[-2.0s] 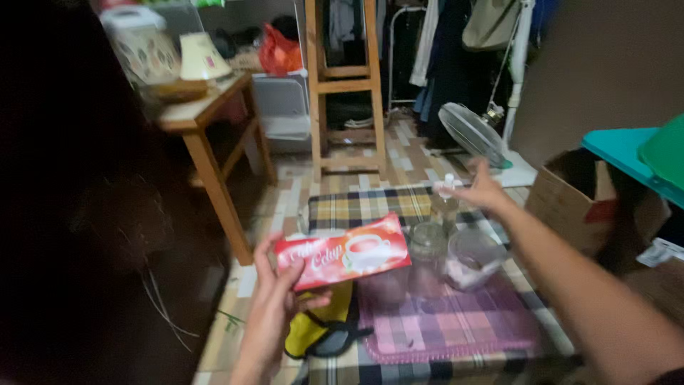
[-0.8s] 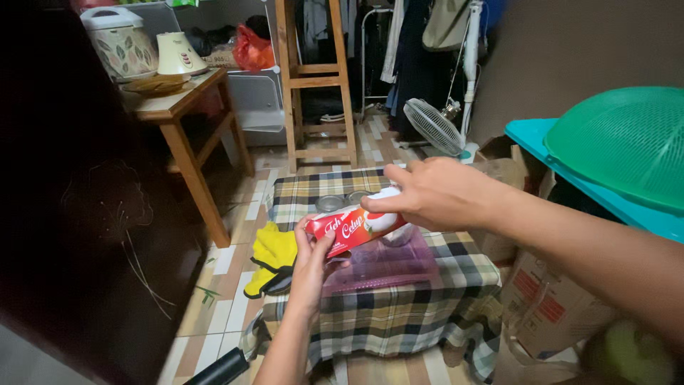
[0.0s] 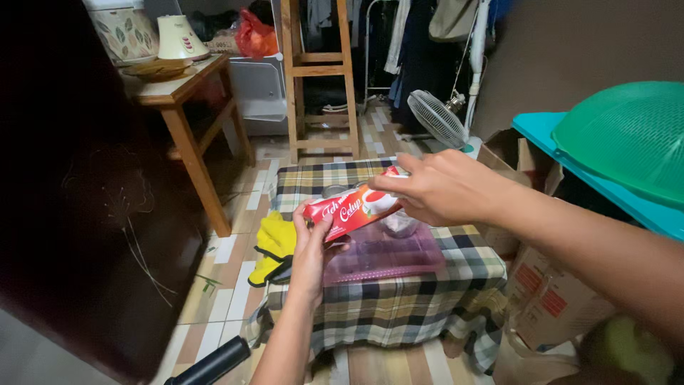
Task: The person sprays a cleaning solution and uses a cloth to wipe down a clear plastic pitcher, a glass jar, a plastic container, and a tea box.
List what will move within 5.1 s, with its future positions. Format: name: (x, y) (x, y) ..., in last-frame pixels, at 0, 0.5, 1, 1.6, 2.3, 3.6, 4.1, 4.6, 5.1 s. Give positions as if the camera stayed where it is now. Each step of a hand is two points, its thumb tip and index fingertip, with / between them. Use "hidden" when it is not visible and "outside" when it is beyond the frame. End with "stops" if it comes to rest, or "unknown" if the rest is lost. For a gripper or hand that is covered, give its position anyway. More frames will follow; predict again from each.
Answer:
red tea box: (356, 206) (369, 213) (317, 194) (290, 192) (204, 208) (359, 224) (360, 197) (362, 202) (362, 195)
clear spray bottle: (406, 192) (432, 193) (481, 136) (408, 182) (409, 165) stops
yellow cloth with black trim: (275, 248) (275, 248) (275, 248) (275, 248) (275, 248) (408, 182) (398, 201) (412, 204) (399, 221)
left hand: (326, 217)/(314, 200) (340, 222)/(326, 206) (292, 208)/(278, 199) (268, 208)/(260, 205) (181, 231)/(170, 233) (351, 224)/(341, 210) (343, 216)/(326, 201) (344, 213)/(337, 202) (347, 211)/(339, 197)
right hand: (403, 208)/(365, 182) (425, 202)/(404, 172) (468, 118)/(494, 103) (398, 171)/(409, 160) (271, 220)/(265, 196) (388, 217)/(400, 203) (401, 217)/(409, 195) (408, 200)/(413, 182) (377, 216)/(386, 193)

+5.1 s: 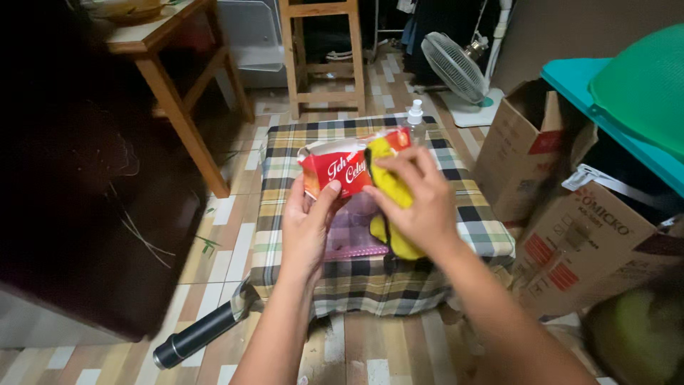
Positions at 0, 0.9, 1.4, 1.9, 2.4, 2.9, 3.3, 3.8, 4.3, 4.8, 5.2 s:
red tea box: (353, 164) (354, 161) (356, 158) (350, 156) (319, 171) (318, 150) (344, 164) (351, 169) (318, 192) (333, 225) (348, 225)
yellow cloth with black trim: (392, 201) (387, 205) (392, 204) (387, 200) (374, 232) (342, 230) (350, 251) (417, 196) (448, 196) (455, 196) (457, 203)
left hand: (333, 184)/(326, 165) (332, 188)/(326, 173) (329, 184)/(323, 168) (318, 183)/(314, 169) (322, 188)/(279, 175) (293, 192)/(290, 154) (309, 199)/(315, 175) (299, 189)/(324, 174) (295, 204)/(290, 184) (316, 238)/(302, 204) (324, 237)/(312, 198)
right hand: (369, 190)/(381, 163) (391, 175)/(391, 155) (402, 171)/(398, 143) (397, 176)/(392, 150) (359, 190)/(376, 138) (348, 225)/(324, 191) (342, 217)/(337, 197) (425, 154)/(436, 137) (461, 148)/(475, 131) (461, 166)/(468, 149) (454, 180)/(469, 168)

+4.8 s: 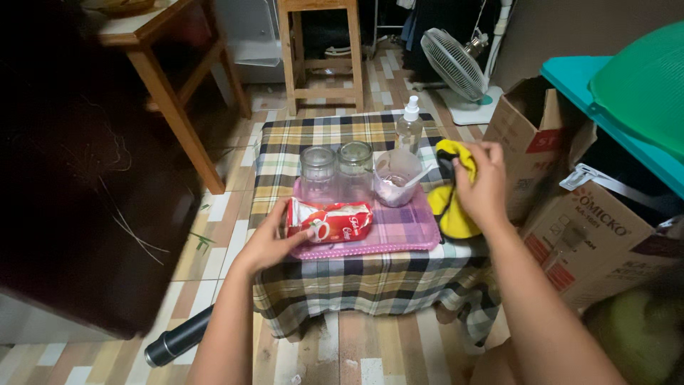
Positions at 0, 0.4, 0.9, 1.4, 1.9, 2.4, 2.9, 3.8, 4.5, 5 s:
red tea box: (329, 221) (345, 222) (344, 215) (369, 217) stops
clear spray bottle: (408, 130) (408, 130) (408, 130) (408, 130) (408, 130) (408, 130) (408, 130) (408, 130) (414, 132) (510, 66)
black thermos flask: (184, 336) (184, 336) (184, 336) (184, 336) (184, 336) (201, 318) (207, 286) (160, 167) (301, 191) (318, 180)
left hand: (312, 234)/(298, 199) (320, 232)/(308, 194) (318, 227)/(294, 179) (181, 200)/(156, 180) (157, 327)/(142, 330) (175, 320)/(164, 320) (194, 308)/(194, 325) (165, 171)/(207, 156) (273, 199)/(319, 199) (294, 183)/(336, 170)
right hand: (459, 162)/(466, 145) (452, 176)/(466, 164) (446, 164)/(463, 156) (230, 168)/(223, 141) (196, 304)/(191, 279) (241, 320)/(232, 296) (215, 306)/(233, 304) (295, 193)/(285, 180) (402, 144)/(426, 118) (487, 73)/(534, 42)

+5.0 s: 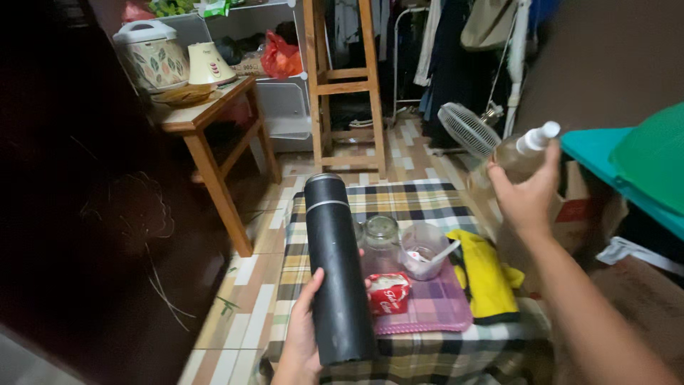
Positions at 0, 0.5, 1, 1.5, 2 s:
clear spray bottle: (511, 160) (416, 268) (411, 278) (411, 278) (457, 253)
black thermos flask: (338, 269) (360, 266) (364, 265) (363, 258) (356, 248)
left hand: (317, 269)/(355, 254) (340, 265)/(332, 234) (340, 263)/(337, 235) (340, 257)/(335, 231) (361, 266)/(329, 228)
right hand: (490, 166)/(530, 141) (393, 289)/(380, 232) (382, 275)/(370, 245) (383, 279)/(370, 249) (423, 235)/(422, 196)

